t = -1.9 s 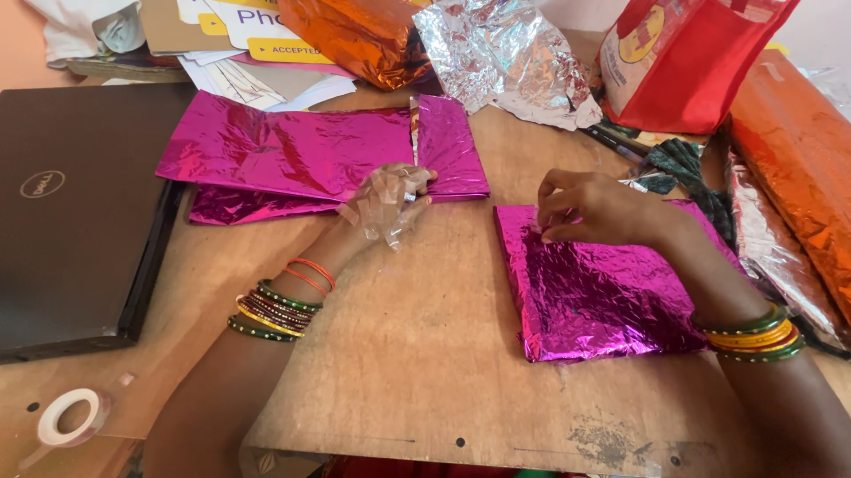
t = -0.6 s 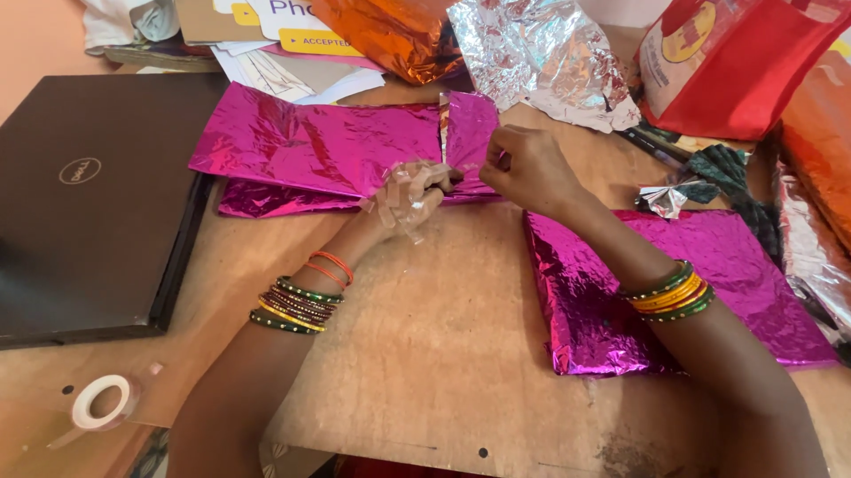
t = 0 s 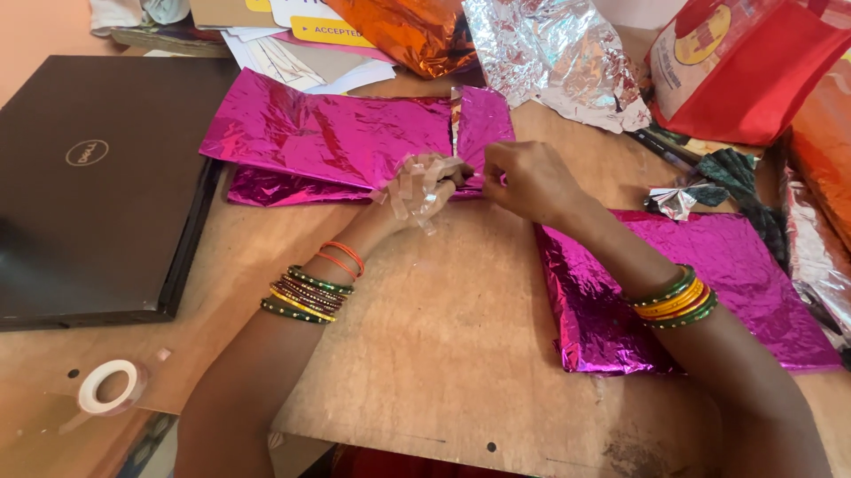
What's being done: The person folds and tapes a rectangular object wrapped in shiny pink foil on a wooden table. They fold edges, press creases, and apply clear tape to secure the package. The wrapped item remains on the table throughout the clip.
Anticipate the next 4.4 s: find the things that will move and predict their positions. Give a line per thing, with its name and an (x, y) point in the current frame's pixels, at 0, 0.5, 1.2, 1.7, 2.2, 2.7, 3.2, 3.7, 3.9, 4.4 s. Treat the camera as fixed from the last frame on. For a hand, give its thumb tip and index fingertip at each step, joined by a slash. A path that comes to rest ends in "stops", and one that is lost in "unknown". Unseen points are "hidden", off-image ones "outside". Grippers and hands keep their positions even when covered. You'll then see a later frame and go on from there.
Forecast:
right hand: (486, 181)/(497, 174) (489, 203)/(492, 193) (482, 193)/(485, 164) (478, 194)/(475, 167) (493, 188)/(495, 159) (482, 194)/(478, 172) (488, 195)/(478, 171) (483, 201)/(477, 173) (486, 196)/(477, 170) (488, 129)/(492, 96)

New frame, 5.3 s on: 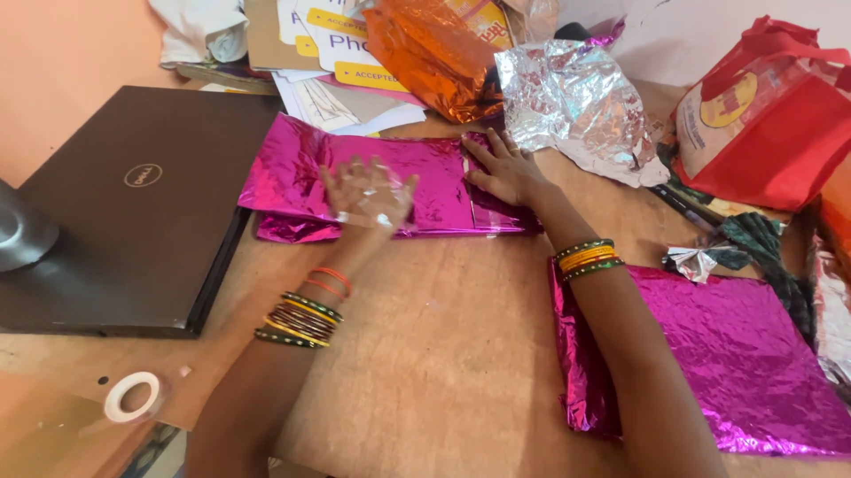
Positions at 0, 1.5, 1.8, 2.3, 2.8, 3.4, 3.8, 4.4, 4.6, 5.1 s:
long pink foil package with folded end: (394, 183) (438, 207) (457, 210) (469, 214) (458, 196) (433, 174) stops
left hand: (414, 183)/(373, 159) (412, 150)/(407, 145) (445, 145)/(441, 141) (575, 215)/(614, 227) (505, 324)/(510, 248) (479, 247)/(454, 206) (468, 238)/(463, 218) (470, 227)/(466, 218) (482, 215)/(474, 205) (485, 279)/(507, 255)
right hand: (466, 175)/(465, 137) (480, 233)/(525, 194) (482, 238)/(541, 210) (556, 230)/(539, 224) (542, 247)/(538, 232) (495, 239)/(508, 231) (505, 235)/(505, 230) (509, 237)/(516, 217) stops

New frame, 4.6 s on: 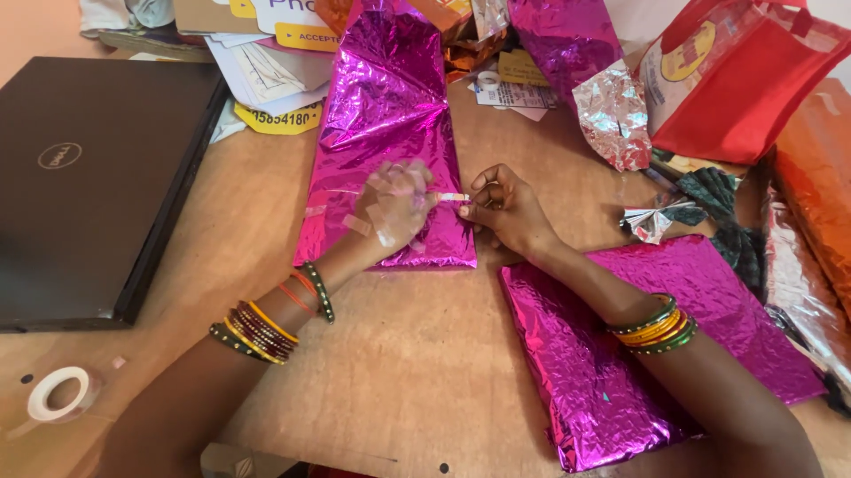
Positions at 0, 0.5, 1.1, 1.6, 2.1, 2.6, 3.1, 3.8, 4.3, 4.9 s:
small clear tape strip: hidden hidden hidden hidden (440, 238) (463, 222) (475, 196) (473, 204) (468, 208) (469, 213)
left hand: (439, 191)/(430, 181) (444, 256)/(466, 231) (445, 249)/(466, 219) (443, 252)/(456, 227) (437, 263)/(459, 244) (448, 248)/(469, 214) (449, 252)/(464, 202) (450, 254)/(457, 186) (454, 254)/(458, 182) (450, 252)/(462, 223)
right hand: (465, 211)/(477, 190) (464, 210)/(473, 186) (471, 193)/(474, 190) (454, 229)/(440, 217) (452, 239)/(456, 235) (480, 219)/(482, 214) (490, 194)/(493, 190) (480, 201)/(485, 201) (478, 205)/(479, 206) (477, 216)/(477, 220)

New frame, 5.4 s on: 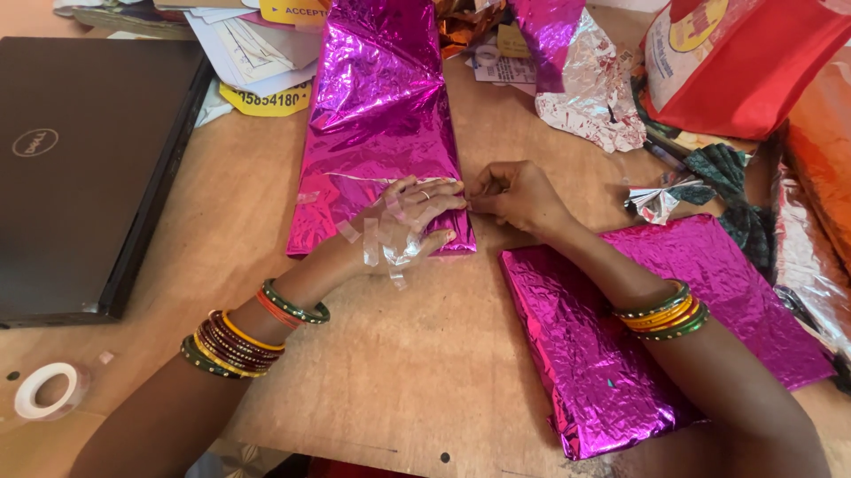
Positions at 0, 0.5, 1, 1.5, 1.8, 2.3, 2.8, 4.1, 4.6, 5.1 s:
small clear tape strip: (465, 198) (464, 196) (459, 186) (457, 181) (459, 179) (412, 198) (399, 182) (430, 171) (424, 181) (418, 185)
left hand: (446, 238)/(461, 202) (448, 238)/(457, 204) (443, 217)/(453, 175) (416, 175)/(423, 148) (418, 211)/(423, 196) (415, 210)/(419, 188) (405, 215)/(401, 210) (415, 210)/(415, 195) stops
right hand: (472, 203)/(474, 196) (487, 202)/(472, 211) (467, 193)/(465, 189) (467, 185)/(464, 174) (469, 179)/(468, 169) (427, 211)/(415, 196) (409, 184)/(395, 177) (431, 157)/(437, 151) (431, 178)/(430, 174) (428, 206)/(425, 172)

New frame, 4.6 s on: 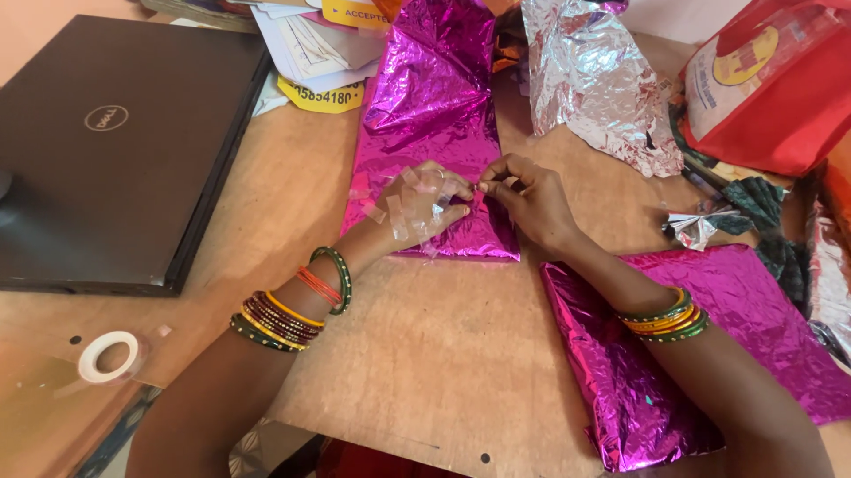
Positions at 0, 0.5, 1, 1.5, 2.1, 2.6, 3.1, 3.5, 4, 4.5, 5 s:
long pink foil package with folded end: (432, 134) (433, 134) (433, 132) (431, 135) (429, 134) (448, 183) (446, 211) (446, 204) (449, 203) (452, 207) (429, 207)
left hand: (465, 211)/(463, 198) (467, 211)/(463, 196) (452, 199)/(458, 193) (410, 140)/(392, 137) (397, 128)/(361, 110) (399, 139)/(378, 115) (422, 108)/(385, 67) (390, 65)/(386, 69) (380, 92)/(365, 76) (381, 51)/(368, 72) (357, 108)/(350, 102)
right hand: (486, 186)/(485, 182) (485, 212)/(485, 180) (470, 270)/(461, 195) (505, 202)/(487, 187) (508, 171)/(507, 159) (519, 131)/(534, 153) (475, 98)/(488, 75) (492, 75)/(501, 62) (497, 89)/(511, 96) (489, 95)/(518, 93) (461, 141)/(476, 137)

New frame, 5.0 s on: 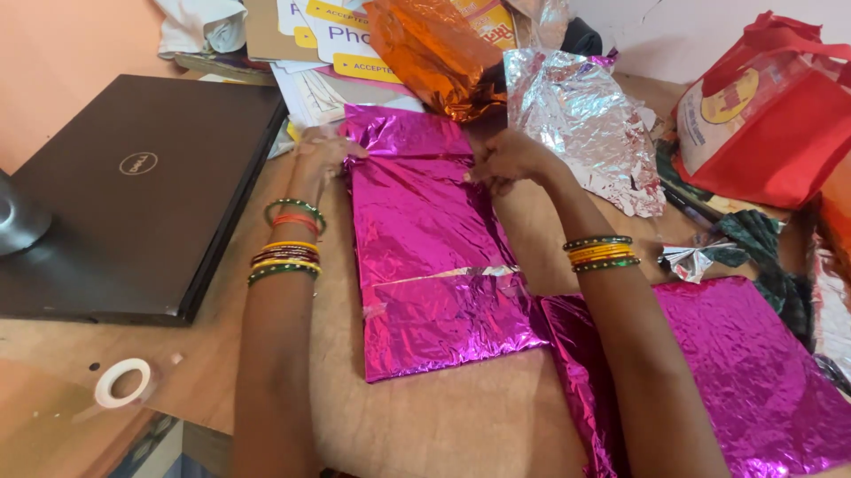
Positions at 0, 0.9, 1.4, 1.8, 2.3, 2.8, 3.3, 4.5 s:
long pink foil package with folded end: (436, 242) (430, 241) (423, 239) (421, 233) (419, 181) (415, 178) (415, 178) (438, 180)
left hand: (368, 148)/(361, 142) (325, 117)/(321, 116) (315, 98)/(300, 90) (273, 78)/(285, 89) (406, 141)/(402, 147) (443, 194)/(428, 181) (430, 207)/(433, 210) (353, 158)/(324, 142)
right hand: (467, 181)/(480, 176) (460, 388)/(411, 302) (457, 388)/(408, 300) (466, 379)/(410, 303) (508, 263)/(458, 219) (461, 179)/(461, 149) (380, 267)/(361, 249) (502, 268)/(488, 238)

